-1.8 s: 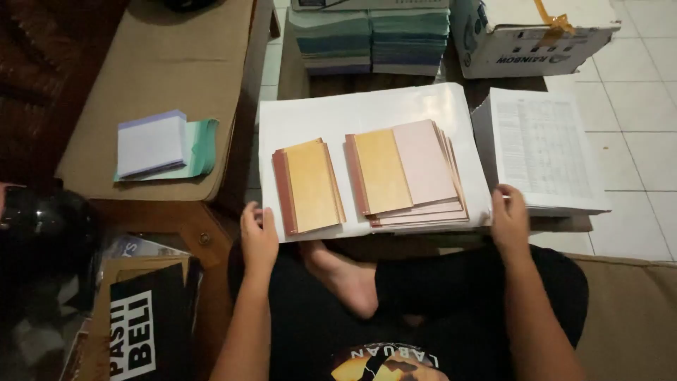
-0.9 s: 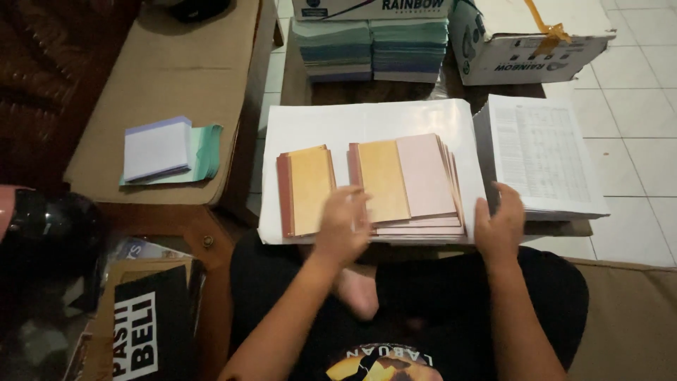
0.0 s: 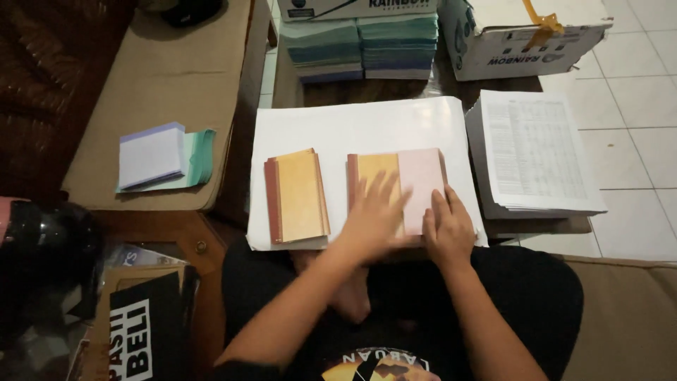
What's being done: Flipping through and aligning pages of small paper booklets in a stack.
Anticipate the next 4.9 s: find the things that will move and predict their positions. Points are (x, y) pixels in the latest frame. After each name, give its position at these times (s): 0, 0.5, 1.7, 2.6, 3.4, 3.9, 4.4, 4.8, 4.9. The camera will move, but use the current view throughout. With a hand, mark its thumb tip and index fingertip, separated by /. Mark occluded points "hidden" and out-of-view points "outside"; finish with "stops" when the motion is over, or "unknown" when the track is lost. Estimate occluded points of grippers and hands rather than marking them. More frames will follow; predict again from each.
yellow and pink booklet sheet: (376, 195) (291, 184) (289, 195) stops
yellow and pink booklet sheet: hidden (398, 195) (396, 193) (374, 195) stops
left hand: (417, 237)/(411, 190) (299, 227)/(310, 208) (402, 213)/(404, 190) (365, 187)/(350, 155) (394, 193)/(390, 168) (389, 191)/(389, 165) stops
right hand: (429, 209)/(436, 190) (429, 213)/(436, 193) (421, 213)/(432, 196) (401, 224)/(397, 205) (405, 226)/(397, 204) (404, 206)/(393, 182) (408, 226)/(394, 197) (403, 185)/(390, 159) (400, 189)/(390, 162)

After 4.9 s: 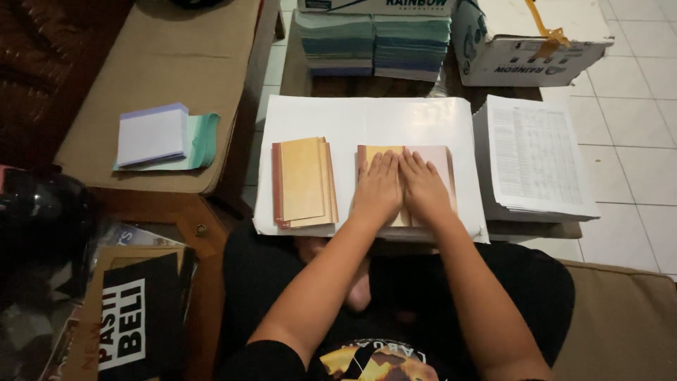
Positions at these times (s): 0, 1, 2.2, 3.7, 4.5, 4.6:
stack of pink sheets: (410, 187) (410, 187) (410, 187) (412, 186) (445, 197) (444, 195)
yellow and pink booklet sheet: (383, 186) (382, 187) (377, 199) (304, 181) stops
left hand: (396, 182)/(397, 157) (414, 166)/(404, 146) (388, 231)/(404, 212) (393, 187)/(375, 158) (411, 205)/(403, 171) (407, 197)/(387, 164)
right hand: (406, 184)/(398, 157) (409, 217)/(405, 189) (418, 190)/(410, 178) (464, 191)/(467, 184) (476, 197)/(485, 196) (480, 196)/(484, 192)

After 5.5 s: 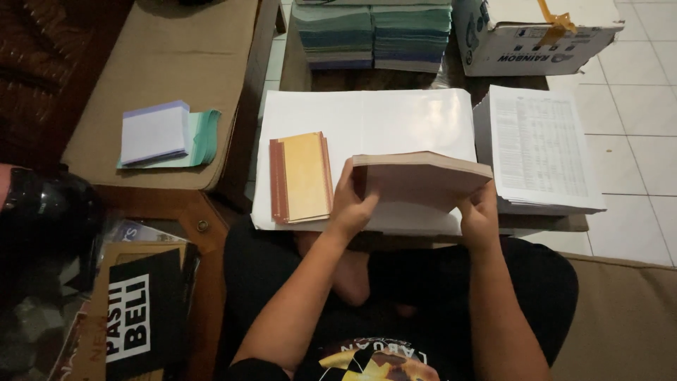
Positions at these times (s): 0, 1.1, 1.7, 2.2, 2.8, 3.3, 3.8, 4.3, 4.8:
stack of pink sheets: (420, 184) (408, 168) (406, 170) (406, 166) (406, 168) (404, 169) (409, 172) (410, 172) (417, 171)
yellow and pink booklet sheet: hidden hidden hidden hidden hidden hidden (409, 171) (410, 171) (391, 171)
left hand: (381, 187)/(378, 161) (377, 167)/(360, 144) (400, 190)/(396, 168) (400, 189)/(396, 166) (399, 189)/(396, 167) (397, 189)/(392, 165) (411, 193)/(397, 171) (413, 191)/(412, 168) (375, 172)/(372, 148)
right hand: (460, 194)/(473, 164) (434, 172)/(442, 164) (472, 188)/(482, 183) (469, 185)/(474, 176) (469, 189)/(477, 177) (438, 189)/(453, 179) (437, 192)/(459, 177) (443, 195)/(461, 175) (412, 202)/(408, 187)

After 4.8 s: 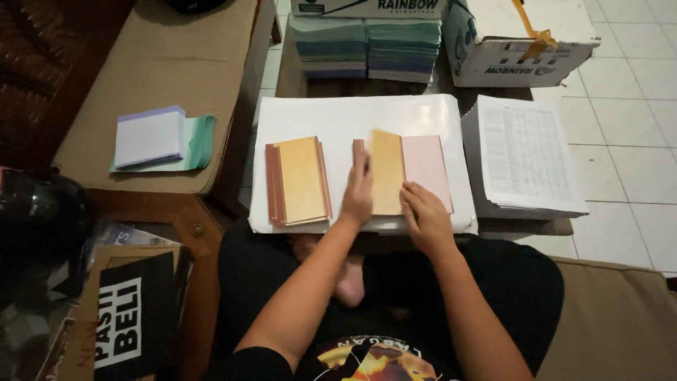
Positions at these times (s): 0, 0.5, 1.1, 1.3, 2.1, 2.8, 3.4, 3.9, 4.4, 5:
yellow and pink booklet sheet: (384, 174) (379, 176) (381, 175) (380, 175) (380, 176) (380, 177) (382, 176) (384, 175) (381, 188) (308, 172)
left hand: (369, 175)/(366, 152) (394, 188)/(394, 165) (407, 154)/(408, 138) (405, 150)/(407, 134) (397, 190)/(392, 165) (403, 148)/(402, 135) (396, 147)/(398, 133) (397, 150)/(396, 132) (403, 241)/(408, 186) (326, 201)/(337, 176)
right hand: (404, 204)/(400, 190) (405, 168)/(393, 148) (412, 207)/(403, 177) (412, 206)/(403, 178) (409, 192)/(400, 166) (420, 219)/(401, 189) (409, 174)/(398, 146) (410, 186)/(403, 162) stops

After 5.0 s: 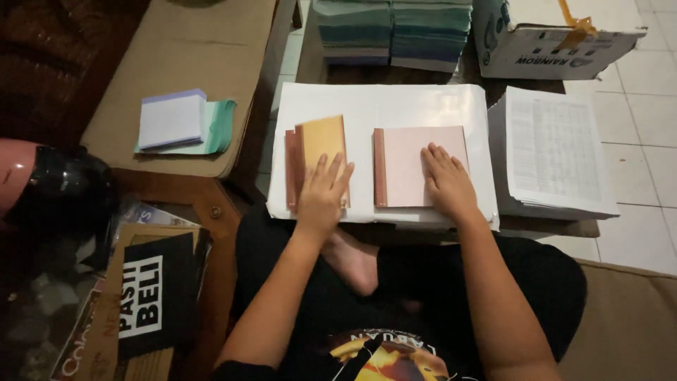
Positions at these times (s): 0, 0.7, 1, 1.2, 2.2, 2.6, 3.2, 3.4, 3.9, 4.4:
yellow and pink booklet sheet: (421, 166) (421, 166) (421, 166) (418, 166) (414, 157) (412, 159) (397, 165) stops
left hand: (340, 189)/(352, 165) (419, 177)/(417, 153) (424, 181)/(422, 156) (423, 180)/(423, 157) (408, 167)/(419, 165) (403, 168)/(408, 174) (410, 172)/(386, 129) (412, 168)/(423, 150) (416, 153)/(420, 131) (413, 151)/(413, 129)
right hand: (428, 177)/(422, 152) (426, 178)/(421, 153) (433, 173)/(447, 153) (446, 181)/(470, 170) (413, 192)/(419, 165) (431, 192)/(466, 156) (409, 187)/(417, 163) (414, 187)/(417, 163) (427, 190)/(416, 158) (429, 197)/(419, 166)

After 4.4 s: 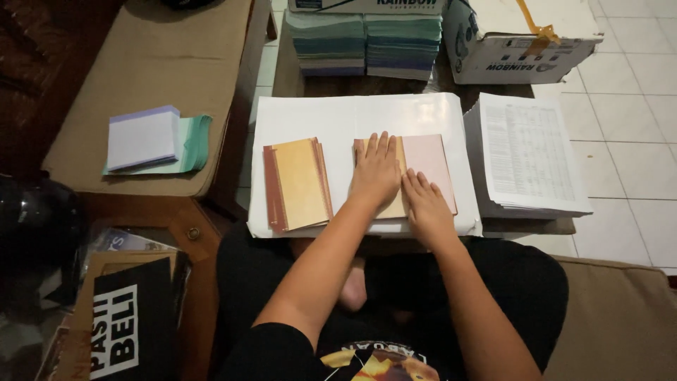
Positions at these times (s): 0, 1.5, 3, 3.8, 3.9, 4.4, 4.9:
yellow and pink booklet sheet: (380, 178) (379, 176) (378, 180) (369, 191) (343, 175) (296, 185) (297, 186)
left hand: (396, 163)/(394, 140) (406, 155)/(403, 138) (404, 194)/(397, 163) (368, 214)/(388, 193) (335, 210)/(356, 181) (353, 206)/(346, 184) (410, 189)/(405, 163)
right hand: (414, 207)/(402, 177) (411, 195)/(407, 169) (405, 162)/(398, 142) (419, 186)/(412, 161) (420, 187)/(413, 162) (418, 186)/(413, 163) (418, 185)/(420, 163)

